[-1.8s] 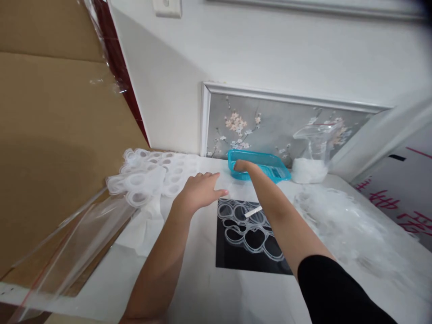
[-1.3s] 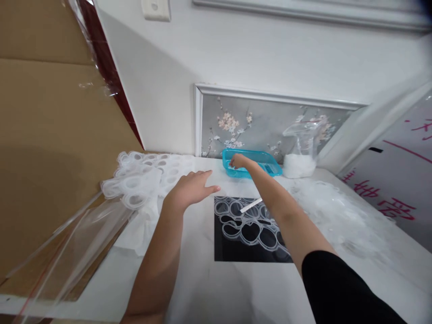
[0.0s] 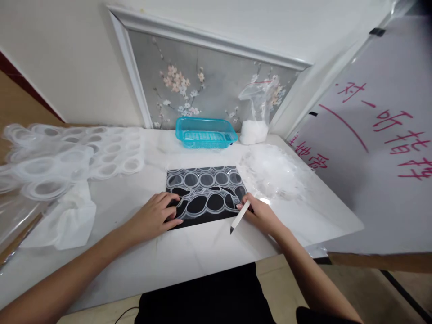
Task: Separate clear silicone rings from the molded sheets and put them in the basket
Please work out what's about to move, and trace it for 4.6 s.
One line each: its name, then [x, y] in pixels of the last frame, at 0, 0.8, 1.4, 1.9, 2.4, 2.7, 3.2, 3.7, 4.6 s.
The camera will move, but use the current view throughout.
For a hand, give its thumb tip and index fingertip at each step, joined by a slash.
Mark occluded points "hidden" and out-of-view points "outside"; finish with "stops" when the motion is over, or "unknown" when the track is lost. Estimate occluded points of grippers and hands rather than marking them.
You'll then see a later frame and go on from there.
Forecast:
white tweezers with dark tip: [240, 217] [247, 212] [256, 218] [255, 199] [210, 195] [214, 197] [177, 199] [174, 220] [206, 206]
molded sheet of clear silicone rings: [206, 193] [202, 197] stops
left hand: [181, 220]/[173, 219] [161, 258]/[141, 260] [157, 258]/[132, 260] [175, 237]/[151, 248] [179, 229]/[179, 226] [187, 252]/[193, 241] [185, 252]/[188, 239] [187, 251]/[184, 234] [195, 249]/[196, 229]
right hand: [240, 206]/[245, 207] [248, 201]/[256, 207] [251, 200]/[258, 208] [261, 201]/[263, 177] [224, 197]/[246, 172] [217, 202]/[216, 199] [176, 215]/[176, 216] [181, 225]/[176, 226] [211, 200]/[205, 199]

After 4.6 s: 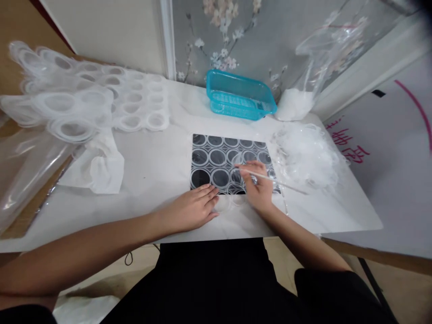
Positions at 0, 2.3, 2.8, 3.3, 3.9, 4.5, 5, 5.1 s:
white tweezers with dark tip: [270, 179] hidden hidden hidden [273, 185] [264, 182] [264, 183] [260, 186]
clear film discs: [239, 164] hidden hidden hidden [236, 177] stops
left hand: [219, 214]/[219, 197] [219, 207]/[223, 197] [218, 204]/[224, 194] [219, 206]/[224, 198] [222, 220]/[229, 201] [237, 215]/[238, 196] stops

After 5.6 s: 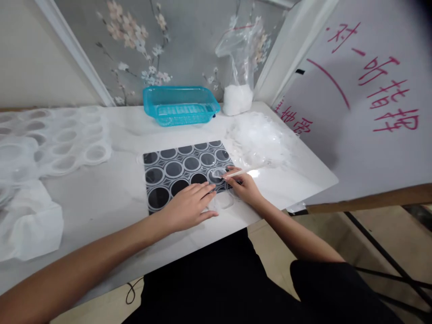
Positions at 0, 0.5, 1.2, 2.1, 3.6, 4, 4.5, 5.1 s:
white tweezers with dark tip: [241, 173] [240, 177] [254, 170] [286, 127] [241, 172] [240, 177] [234, 195] [218, 179]
bunch of clear silicone rings: hidden hidden hidden hidden [216, 177] [216, 177] [216, 179] [191, 186]
clear film discs: [218, 175] [218, 176] [232, 170] [264, 135] hidden hidden hidden hidden
left hand: [217, 216]/[215, 194] [225, 220]/[221, 197] [238, 210]/[234, 189] [235, 218]/[233, 189] [232, 227]/[234, 199] [227, 225]/[224, 197] [228, 232]/[225, 196] [216, 233]/[214, 200]
right hand: [226, 177]/[223, 182] [223, 184]/[219, 186] [238, 175]/[234, 178] [270, 134]/[266, 135] [225, 177]/[222, 180] [222, 183]/[219, 185] [222, 190]/[216, 189] [206, 187]/[204, 189]

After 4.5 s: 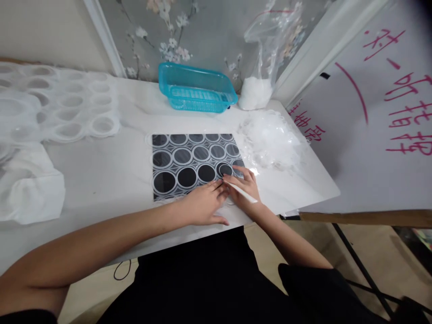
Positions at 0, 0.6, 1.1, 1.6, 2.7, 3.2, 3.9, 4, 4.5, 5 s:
white tweezers with dark tip: [240, 190] [227, 171] [225, 184] [233, 146] [231, 114] [191, 171] [218, 85] [218, 94] [225, 100] [196, 111]
bunch of clear silicone rings: [225, 171] [200, 174] [204, 159] [209, 144] [207, 111] [158, 184] [181, 80] [183, 101] [170, 140] [156, 140]
left hand: [229, 225]/[229, 189] [217, 224]/[218, 192] [213, 232]/[213, 193] [209, 240]/[214, 199] [211, 247]/[209, 203] [211, 243]/[202, 202] [208, 237]/[201, 203] [205, 231]/[201, 201] [165, 152]/[165, 161] [150, 133]/[161, 128]
right hand: [228, 183]/[222, 181] [214, 177]/[211, 180] [212, 186]/[207, 186] [213, 149]/[208, 151] [204, 126]/[196, 127] [174, 187]/[171, 189] [182, 102]/[176, 100] [185, 100]/[183, 102] [196, 110]/[197, 116] [172, 131]/[170, 133]

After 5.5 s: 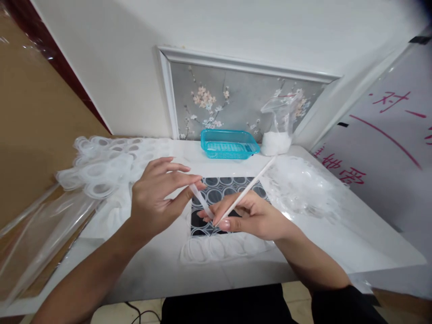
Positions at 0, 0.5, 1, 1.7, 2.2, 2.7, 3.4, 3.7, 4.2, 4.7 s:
white tweezers with dark tip: [244, 193] [273, 201] [275, 200] [246, 203] [263, 179] [253, 180] [263, 183] [261, 183] [264, 205] [283, 199]
bunch of clear silicone rings: [202, 201] [215, 208] [215, 208] [203, 192] [217, 203] [212, 201] [216, 188] [214, 190] [205, 158] hidden
left hand: [198, 186]/[200, 185] [216, 221]/[220, 177] [219, 231]/[213, 200] [209, 188]/[214, 174] [221, 225]/[226, 210] [219, 213]/[227, 199] [216, 197]/[214, 177] [217, 200]/[215, 179] [217, 166]/[208, 151] unknown
right hand: [225, 227]/[217, 223] [260, 234]/[253, 228] [259, 232]/[252, 230] [228, 242]/[220, 242] [246, 205]/[242, 204] [240, 204]/[235, 203] [247, 214]/[242, 211] [243, 213]/[239, 211] [255, 216]/[250, 217] [266, 208]/[260, 209]

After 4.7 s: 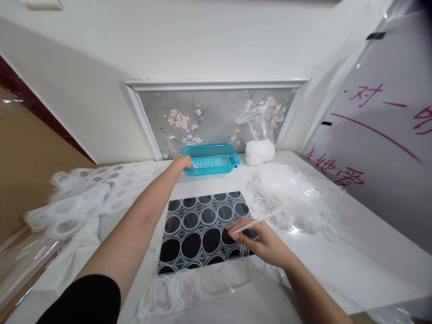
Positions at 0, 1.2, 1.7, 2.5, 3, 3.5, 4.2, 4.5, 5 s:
white tweezers with dark tip: [255, 222] [188, 214] [197, 223] [322, 172] [378, 87] [239, 149] [180, 209] [182, 232] [209, 201]
molded sheet of clear silicone rings: [204, 238] [204, 238] [204, 238] [194, 193] [196, 213] [205, 205] [210, 221] stops
clear silicone ring: hidden hidden hidden hidden hidden hidden [171, 217] [171, 217] [184, 212]
right hand: [235, 236]/[230, 236] [172, 231]/[173, 232] [181, 235]/[178, 235] [306, 218]/[306, 228] [341, 158]/[320, 151] [234, 169]/[236, 167] [170, 220]/[172, 222] [173, 225]/[167, 228] [193, 211]/[193, 213]

